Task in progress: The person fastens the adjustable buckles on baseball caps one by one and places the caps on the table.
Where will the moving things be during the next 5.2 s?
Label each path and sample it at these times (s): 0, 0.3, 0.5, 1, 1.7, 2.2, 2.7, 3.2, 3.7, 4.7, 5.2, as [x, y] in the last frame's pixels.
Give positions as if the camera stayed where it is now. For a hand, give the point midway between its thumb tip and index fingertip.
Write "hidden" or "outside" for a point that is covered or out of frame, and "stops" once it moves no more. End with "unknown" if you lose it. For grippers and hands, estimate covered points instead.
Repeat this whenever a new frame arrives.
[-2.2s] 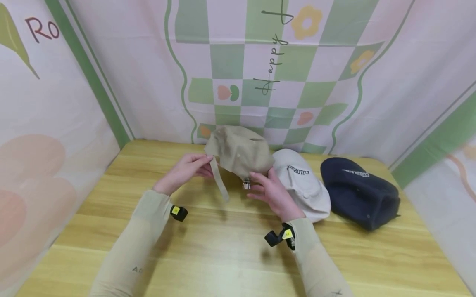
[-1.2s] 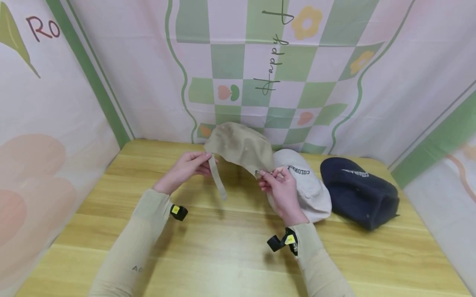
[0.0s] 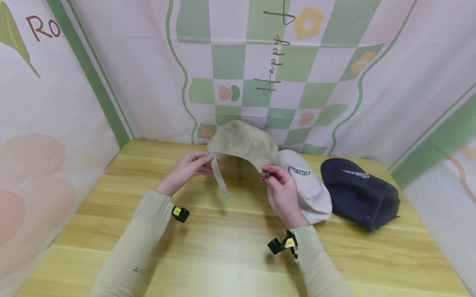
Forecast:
left hand: [225, 158] [226, 158] [229, 159] [231, 160] [232, 160] [234, 162] [237, 170] [239, 162] [240, 162] [240, 167] [241, 169]
right hand: [274, 173] [271, 173] [272, 171] [275, 168] [280, 168] [274, 168] [275, 168] [274, 167] [270, 167] [260, 168] [259, 168]

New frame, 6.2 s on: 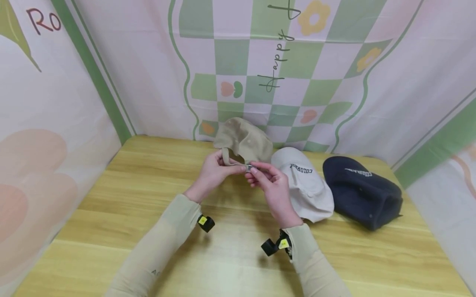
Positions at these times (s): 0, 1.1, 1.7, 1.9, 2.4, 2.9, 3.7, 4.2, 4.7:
left hand: [245, 167] [257, 167] [255, 167] [254, 168] [256, 168] [256, 169] [257, 168] [257, 169] [256, 163]

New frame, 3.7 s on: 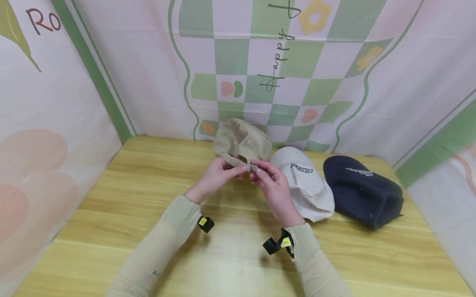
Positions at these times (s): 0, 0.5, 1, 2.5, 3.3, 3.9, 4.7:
left hand: [257, 168] [257, 169] [256, 163] [237, 148] [239, 150] [241, 150] [244, 151]
right hand: [264, 165] [265, 169] [268, 169] [279, 169] [280, 171] [282, 170] [271, 170]

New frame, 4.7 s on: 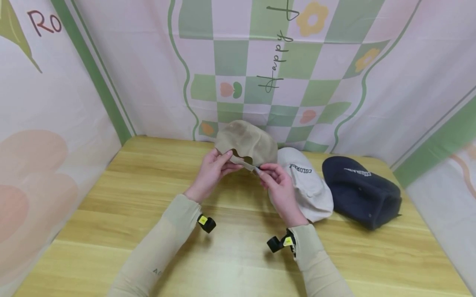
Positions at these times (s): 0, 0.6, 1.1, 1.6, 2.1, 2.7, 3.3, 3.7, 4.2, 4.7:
right hand: [270, 170] [270, 171] [276, 168] [277, 170] [281, 170] [281, 170] [280, 172] [279, 173] [270, 172] [267, 173]

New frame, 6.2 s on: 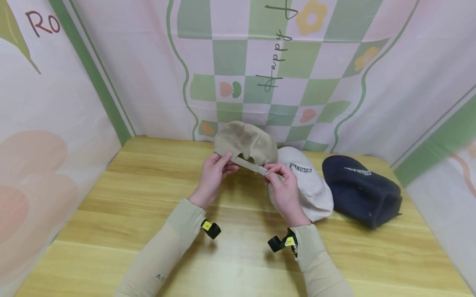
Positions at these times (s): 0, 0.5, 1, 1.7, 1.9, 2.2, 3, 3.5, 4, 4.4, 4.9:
right hand: [277, 174] [274, 174] [270, 174] [258, 173] [262, 169] [267, 165] [267, 167] [267, 167] [270, 166] stops

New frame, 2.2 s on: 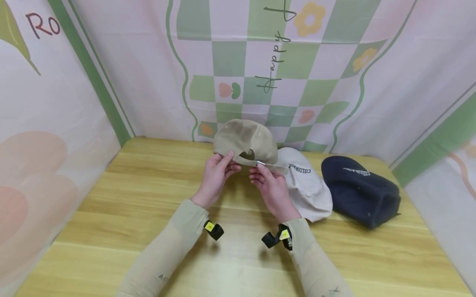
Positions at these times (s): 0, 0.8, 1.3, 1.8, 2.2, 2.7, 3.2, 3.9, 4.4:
beige baseball cap: [245, 142] [246, 143] [246, 143] [246, 144] [247, 144] [248, 144] [249, 147] [248, 150] [247, 153]
left hand: [244, 155] [244, 155] [243, 155] [243, 156] [244, 156] [242, 152] [234, 140] [231, 145] [232, 146]
right hand: [267, 166] [266, 167] [267, 167] [269, 166] [270, 166] [271, 166] [270, 169] [281, 157] [286, 155]

